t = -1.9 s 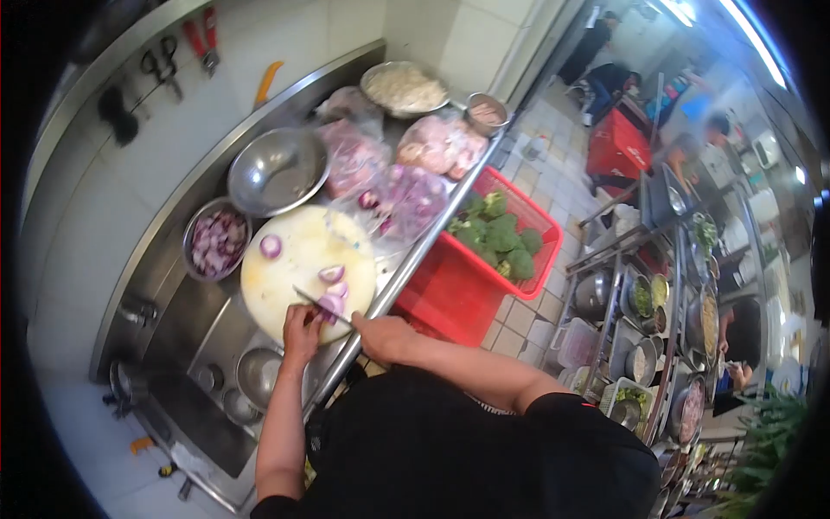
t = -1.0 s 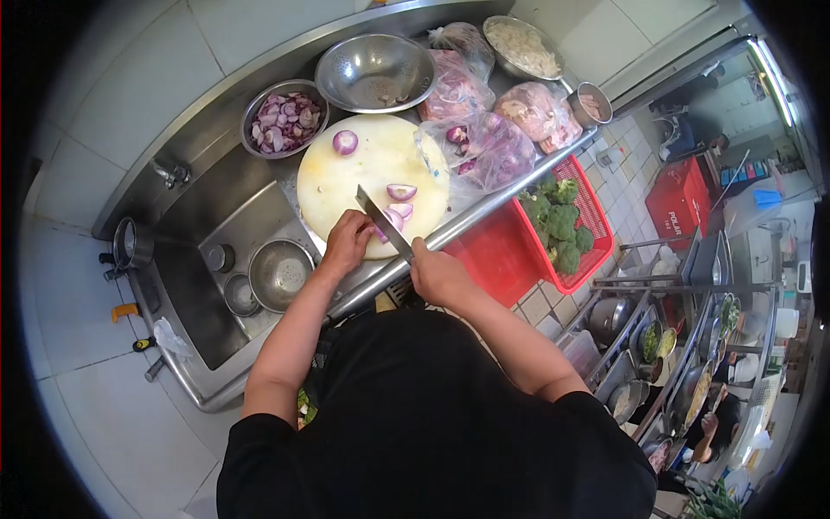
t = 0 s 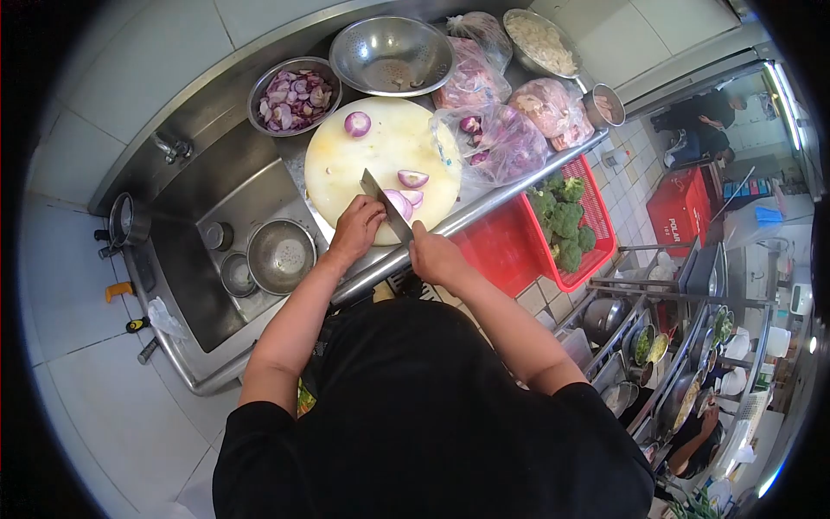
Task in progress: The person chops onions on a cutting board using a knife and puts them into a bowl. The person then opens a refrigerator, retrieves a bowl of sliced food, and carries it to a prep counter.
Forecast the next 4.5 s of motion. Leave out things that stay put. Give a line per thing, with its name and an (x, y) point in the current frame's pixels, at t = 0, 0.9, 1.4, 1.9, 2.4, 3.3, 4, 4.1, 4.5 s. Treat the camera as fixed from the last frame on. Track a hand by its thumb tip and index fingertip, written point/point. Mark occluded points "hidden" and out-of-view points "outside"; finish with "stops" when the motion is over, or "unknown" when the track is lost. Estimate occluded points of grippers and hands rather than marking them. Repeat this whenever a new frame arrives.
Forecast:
cleaver with wooden handle: (390, 211) (435, 197) (428, 198) (388, 211) (408, 215) (405, 219) (396, 209) (398, 219) (396, 217)
red onion wedge: (412, 178) (412, 178) (378, 155) (345, 198) (386, 210) (394, 220) stops
left hand: (384, 217)/(383, 209) (371, 161)/(371, 145) (380, 162)/(380, 148) (342, 186)/(335, 185) (379, 215)/(379, 196) (384, 221)/(383, 202) stops
right hand: (416, 245)/(423, 238) (451, 229)/(459, 227) (445, 234)/(452, 234) (415, 237)/(419, 232) (434, 251)/(439, 245) (434, 257)/(435, 248) (425, 254)/(428, 245) stops

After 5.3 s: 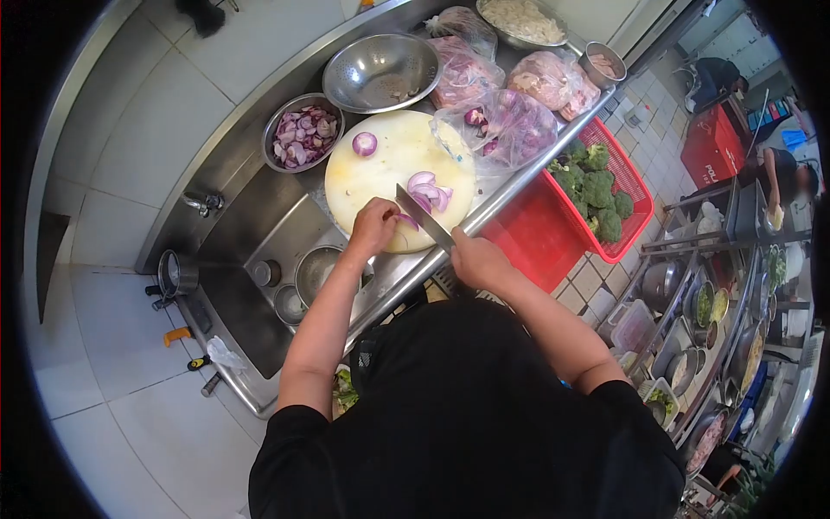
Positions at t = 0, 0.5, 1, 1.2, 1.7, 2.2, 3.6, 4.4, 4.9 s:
cleaver with wooden handle: (427, 221) (421, 220) (419, 216) (423, 221) (425, 225) (419, 220) (430, 195) (441, 223) (455, 221)
red onion half: (364, 144) (364, 144) (364, 144) (364, 144) (364, 144) (364, 144) (389, 197) stops
left hand: (396, 219)/(397, 213) (402, 224)/(402, 215) (404, 221)/(403, 215) (406, 221)/(404, 215) (405, 221)/(404, 215) (405, 222)/(404, 215) (388, 220)/(376, 198) (372, 254)/(352, 254) (382, 181)/(371, 166)
right hand: (458, 250)/(463, 243) (458, 254)/(462, 246) (459, 249)/(461, 241) (461, 249)/(464, 241) (459, 250)/(463, 242) (452, 247)/(457, 241) (460, 224)/(465, 220) (471, 254)/(474, 247) (482, 250)/(485, 244)

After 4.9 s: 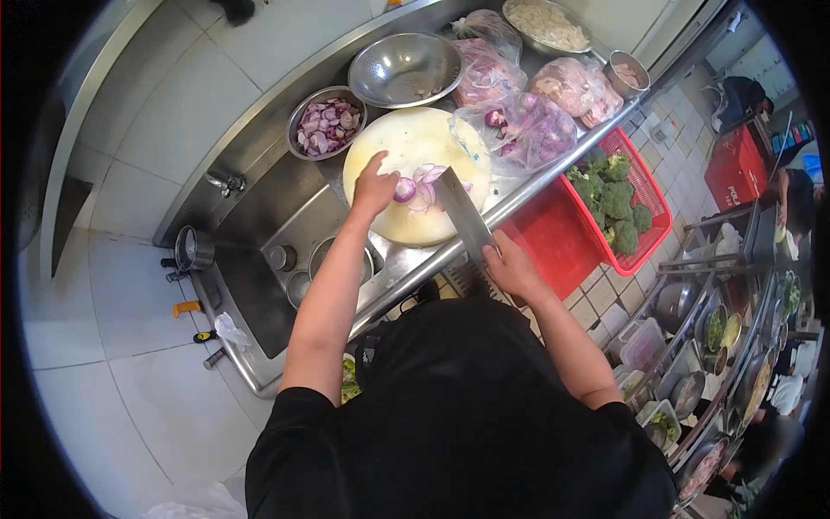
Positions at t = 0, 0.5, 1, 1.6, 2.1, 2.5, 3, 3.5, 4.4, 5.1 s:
cleaver with wooden handle: (466, 217) (443, 219) (427, 213) (426, 207) (418, 202) (427, 213) (426, 217) (419, 212) stops
red onion half: (403, 189) (413, 212) (413, 217) (406, 214) (405, 212) (399, 213) (395, 211) (393, 210) (397, 216) (408, 218)
left hand: (398, 173)/(388, 158) (412, 223)/(411, 206) (417, 224)/(410, 206) (411, 221)/(406, 202) (406, 226)/(404, 207) (398, 220)/(397, 204) (399, 218)/(397, 204) (394, 218)/(394, 205) (403, 207)/(397, 206) (404, 220)/(406, 209)
right hand: (490, 248)/(494, 241) (473, 253)/(479, 247) (465, 244)/(465, 238) (461, 254)/(454, 230) (452, 250)/(452, 235) (448, 255)/(448, 243) (446, 254)/(447, 243) (439, 252)/(440, 242) (447, 257)/(446, 238) (449, 257)/(447, 236)

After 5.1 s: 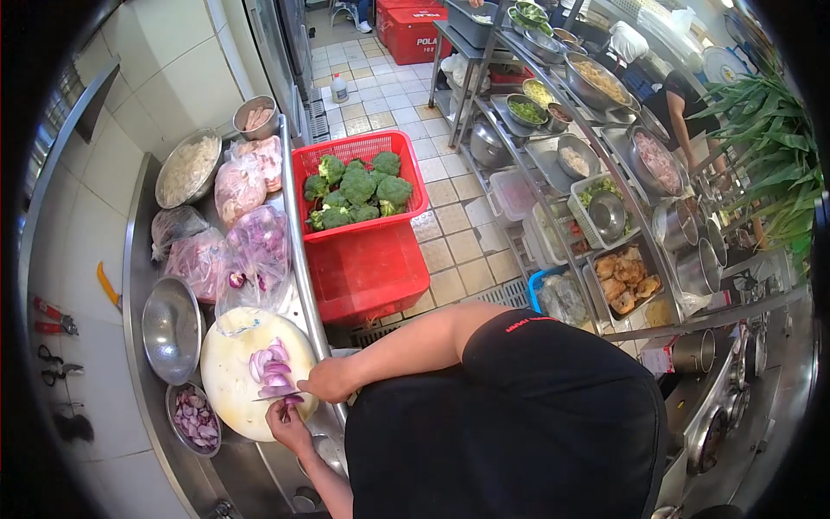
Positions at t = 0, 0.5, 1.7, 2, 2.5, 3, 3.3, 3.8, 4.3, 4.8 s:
cleaver with wooden handle: (281, 396) (277, 403) (278, 402) (276, 400) (267, 391) (264, 351) (278, 353) (277, 383) (282, 395) (285, 396)
red onion wedge: hidden hidden hidden hidden hidden (272, 384) (254, 387) (237, 417) (292, 402) (293, 401)
left hand: (291, 407)/(282, 402) (290, 409)/(285, 407) (291, 409)/(286, 407) (291, 406)/(285, 403) (297, 401)/(287, 398) (287, 386)/(270, 385) (266, 382)/(251, 385) (228, 416)/(236, 413) (300, 405)/(284, 400) (298, 403)/(284, 400)
right hand: (328, 392)/(311, 385) (324, 398)/(312, 390) (324, 397)/(313, 387) (320, 394)/(302, 387) (298, 384)/(295, 374) (297, 349)/(298, 339) (311, 351)/(311, 342) (298, 375)/(295, 369) (324, 382)/(320, 376) (328, 379)/(319, 373)

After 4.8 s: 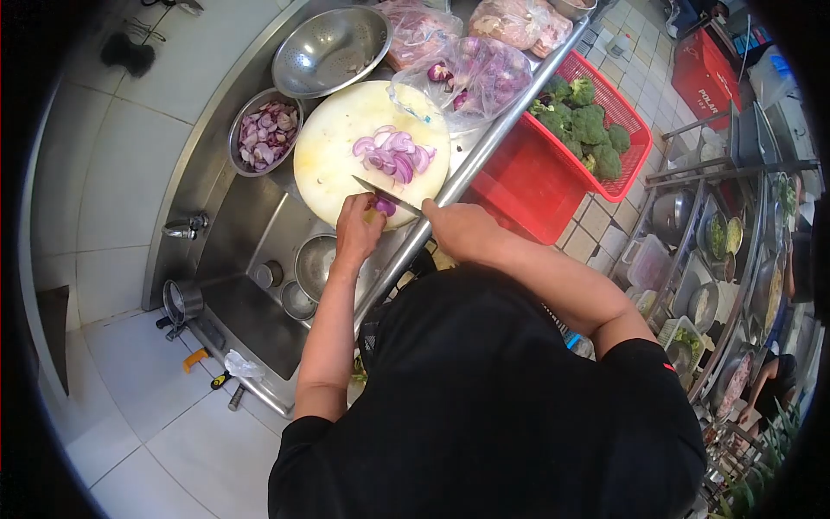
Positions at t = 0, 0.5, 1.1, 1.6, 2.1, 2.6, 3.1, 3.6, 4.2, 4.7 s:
cleaver with wooden handle: (390, 197) (393, 199) (395, 200) (386, 199) (389, 202) (389, 205) (392, 209) (395, 180) (451, 181) (456, 174)
pile of red onion slices: (394, 153) (394, 153) (394, 153) (394, 153) (394, 153) (394, 153) (394, 153) (392, 154) (383, 160) (398, 175)
left hand: (386, 212)/(376, 197) (385, 210)/(375, 197) (383, 209)/(374, 198) (375, 206)/(373, 203) (376, 208)/(373, 203) (373, 205)/(371, 200) (376, 207)/(373, 201) (367, 172)/(346, 155) (373, 160)/(342, 137) (406, 156)/(407, 139)
right hand: (446, 227)/(442, 214) (446, 230)/(440, 216) (442, 225)/(440, 213) (436, 227)/(434, 215) (443, 230)/(439, 217) (442, 232)/(437, 219) (437, 232)/(435, 220) (449, 204)/(446, 183) (496, 222)/(498, 202) (479, 207)/(483, 205)

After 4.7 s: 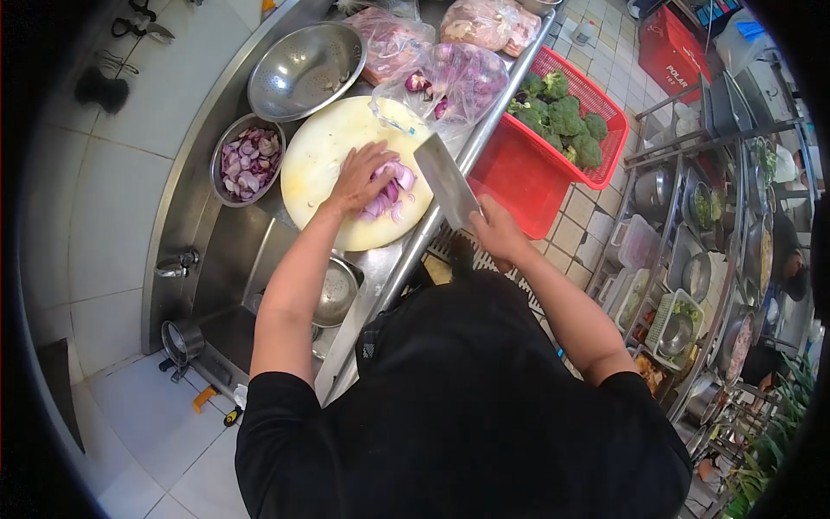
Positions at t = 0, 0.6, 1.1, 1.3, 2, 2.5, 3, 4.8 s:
cleaver with wooden handle: (447, 183) (368, 220) (236, 164) (226, 143) (207, 164) (363, 171) (466, 221) (438, 236)
pile of red onion slices: (388, 189) (365, 182) (253, 144) (249, 152) (246, 169) (246, 169) (246, 169) hidden
left hand: (395, 170)/(394, 153) (378, 183)/(364, 163) (255, 135)/(243, 123) (257, 150)/(245, 137) (233, 132)/(212, 121) (333, 186)/(319, 162) (359, 195)/(353, 177) unknown
right hand: (474, 213)/(477, 210) (391, 228)/(396, 230) (283, 168)/(291, 170) (280, 150)/(288, 150) (270, 159)/(275, 165) (424, 194)/(427, 203) (447, 240)/(444, 239) unknown

